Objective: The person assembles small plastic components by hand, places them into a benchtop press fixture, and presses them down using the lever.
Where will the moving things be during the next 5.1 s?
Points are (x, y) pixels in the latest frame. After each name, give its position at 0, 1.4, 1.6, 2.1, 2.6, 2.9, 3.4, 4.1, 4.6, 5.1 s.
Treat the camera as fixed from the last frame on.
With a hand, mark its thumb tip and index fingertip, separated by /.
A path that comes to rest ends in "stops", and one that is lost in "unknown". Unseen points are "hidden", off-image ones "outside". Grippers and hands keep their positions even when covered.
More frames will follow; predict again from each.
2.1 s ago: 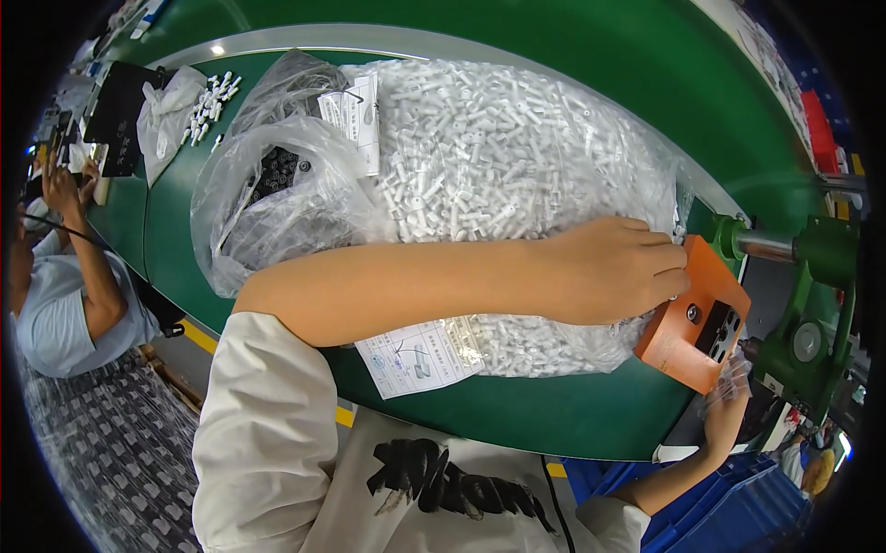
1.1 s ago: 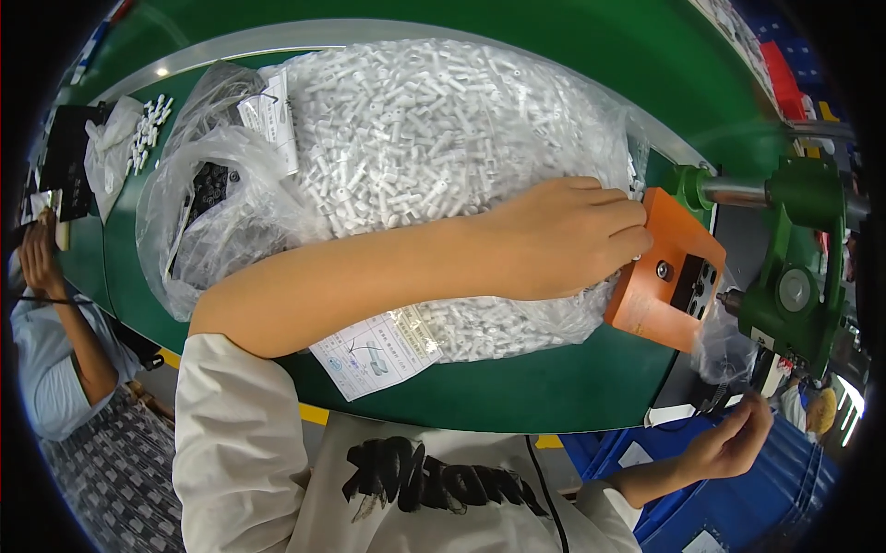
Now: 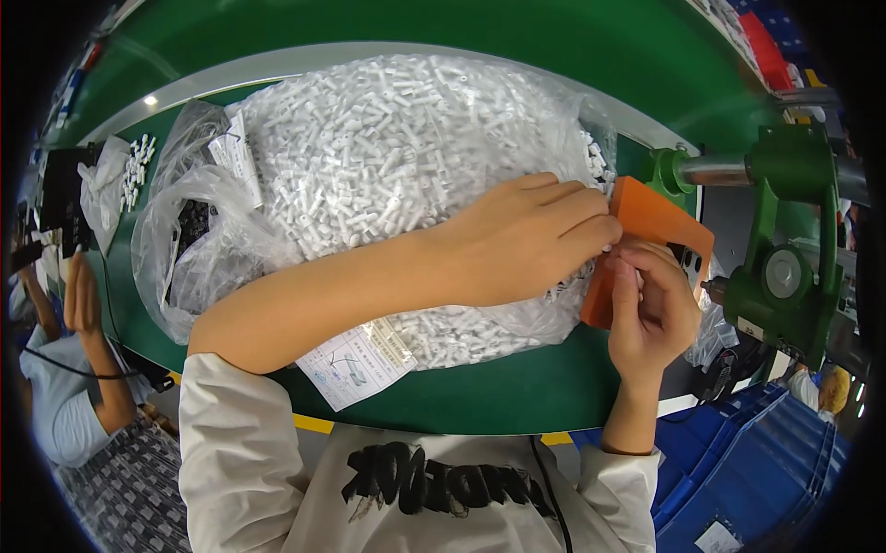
right hand: (619, 263)/(627, 253) (613, 266)/(618, 255) (611, 267)/(615, 255) (612, 265)/(616, 251) (611, 267)/(617, 256) (607, 271)/(611, 257) (607, 272)/(616, 259) (615, 265)/(617, 255) (639, 261)/(637, 247) (618, 268)/(625, 262)

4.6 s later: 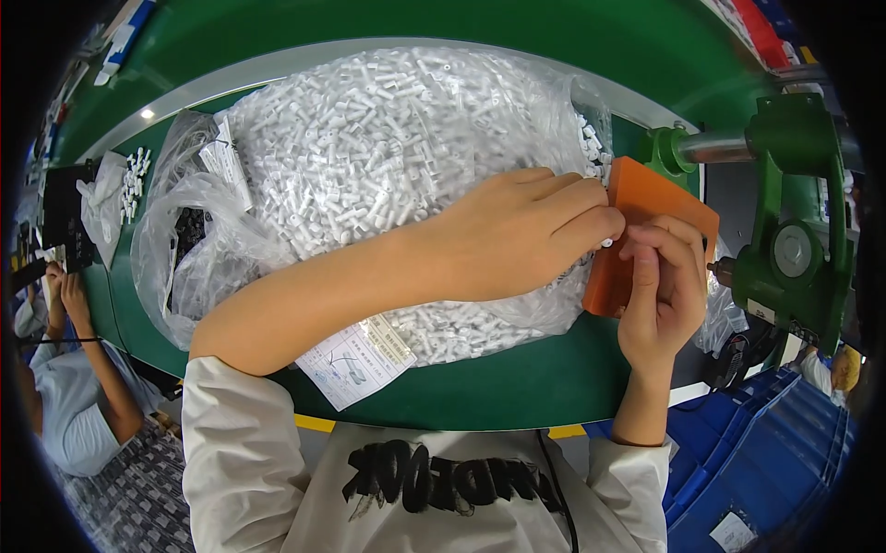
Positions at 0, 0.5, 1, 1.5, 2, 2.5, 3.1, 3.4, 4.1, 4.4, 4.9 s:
small white plastic tube piece: (606, 242) (608, 242) (608, 255) (612, 260) (614, 260) (613, 260) (611, 259) (612, 252) (614, 252) hidden hidden
right hand: (640, 244)/(636, 229) (619, 252)/(625, 245) (608, 264)/(618, 255) (612, 271)/(623, 263) (608, 270)/(618, 262) (602, 268)/(614, 257) (601, 270)/(619, 255) (612, 264)/(619, 252) (603, 263)/(618, 248) (603, 255)/(623, 238) (606, 252)/(622, 237)

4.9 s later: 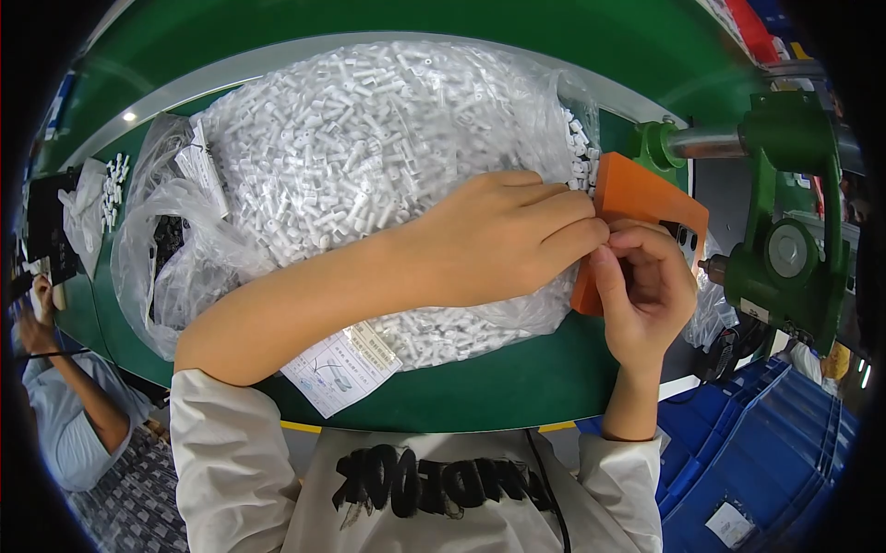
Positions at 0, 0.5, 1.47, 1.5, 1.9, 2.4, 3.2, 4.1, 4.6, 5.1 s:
small white plastic tube piece: hidden hidden hidden hidden hidden (591, 247) (575, 244) (573, 187) (577, 193) (595, 231)
left hand: (558, 254)/(583, 234) (558, 254)/(582, 234) (560, 256)/(581, 237) (560, 256)/(582, 237) (562, 257)/(580, 237) (562, 250)/(578, 234) (554, 241)/(576, 236) (564, 200)/(582, 182) (561, 205)/(581, 187) (564, 228)/(587, 215)
right hand: (593, 250)/(610, 236) (592, 250)/(609, 236) (600, 255)/(610, 243) (600, 255)/(611, 243) (601, 251)/(609, 243) (605, 261)/(614, 252) (705, 375)/(710, 364) (691, 296)/(692, 293) (686, 300)/(685, 290) (700, 370)/(704, 355)

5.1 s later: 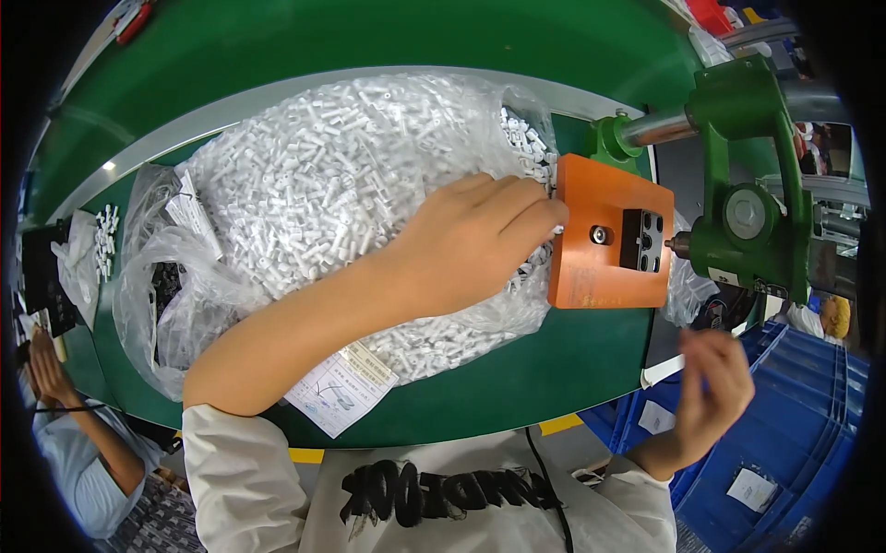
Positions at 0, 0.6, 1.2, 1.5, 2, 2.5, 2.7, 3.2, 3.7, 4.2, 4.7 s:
small white plastic tube piece: (558, 229) hidden hidden hidden (563, 225) (633, 238) stops
left hand: (528, 231)/(548, 216) (527, 239)/(547, 216) (524, 234)/(540, 213) (523, 232)/(539, 211) (545, 235)/(562, 218) (620, 240)/(622, 231) (617, 243)/(622, 231) (588, 258)/(623, 237) (534, 366)/(550, 352) (504, 369)/(511, 363) (489, 391)/(491, 385)
right hand: (684, 343)/(685, 328) (558, 253)/(554, 231) (565, 241)/(571, 225) (571, 242)/(563, 223) (594, 347)/(597, 340) (594, 339)/(595, 336) (591, 337)/(592, 333) (583, 332)/(585, 325) (543, 350)/(551, 330) (771, 291)/(781, 279) (799, 418)/(788, 420)

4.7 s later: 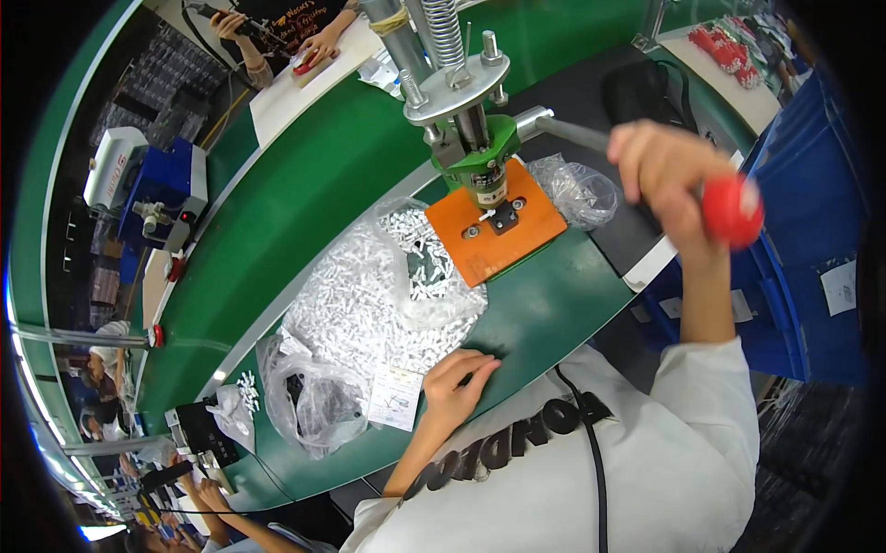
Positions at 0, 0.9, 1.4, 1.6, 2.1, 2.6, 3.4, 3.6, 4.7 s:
press lever with red knob: (630, 152) (657, 233) hidden hidden hidden hidden hidden hidden hidden
left hand: (496, 363)/(490, 357) (454, 441)/(452, 443) (481, 433)/(479, 435) (452, 423)/(447, 411) (478, 386)/(470, 378) (499, 367)/(491, 360) (508, 401)/(503, 392) (500, 414)/(495, 405) (482, 417)/(465, 410)
right hand: (645, 188)/(662, 200) (616, 243)/(624, 215) (688, 233)/(675, 198) (617, 394)/(604, 388) (566, 374)/(556, 362) unknown

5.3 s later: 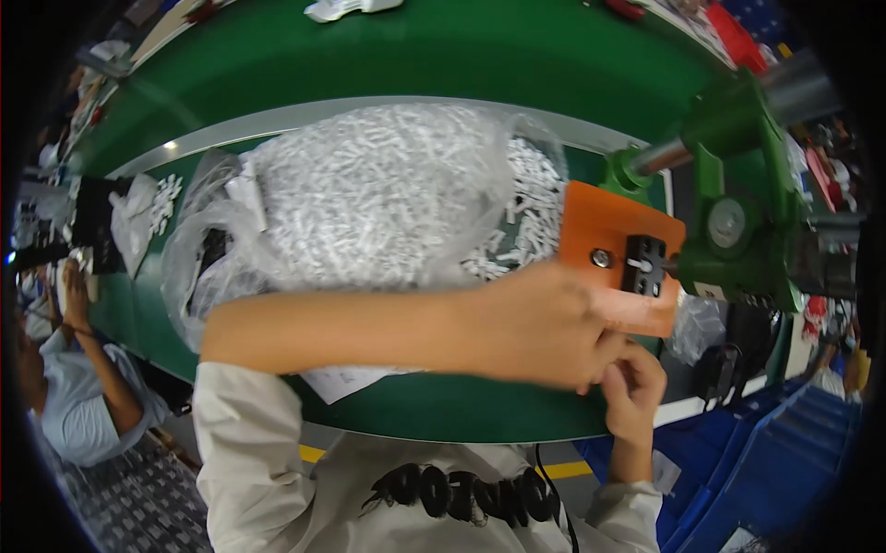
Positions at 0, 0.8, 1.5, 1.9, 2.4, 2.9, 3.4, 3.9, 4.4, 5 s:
left hand: (574, 350)/(571, 330) (432, 211)/(434, 194) (150, 244)/(144, 238) (424, 363)/(452, 347) (508, 368)/(520, 359) (496, 259)/(497, 242) (489, 251)/(495, 242) (495, 250)/(493, 239) (501, 263)/(506, 234) (515, 277)/(497, 266)
right hand: (600, 367)/(595, 360) (578, 380)/(581, 379) (558, 380)/(561, 379) (529, 393)/(533, 385) (542, 372)/(544, 369) (581, 354)/(585, 351) (446, 394)/(441, 383) (256, 290)/(243, 274) (227, 258)/(224, 246) (552, 291)/(550, 276)

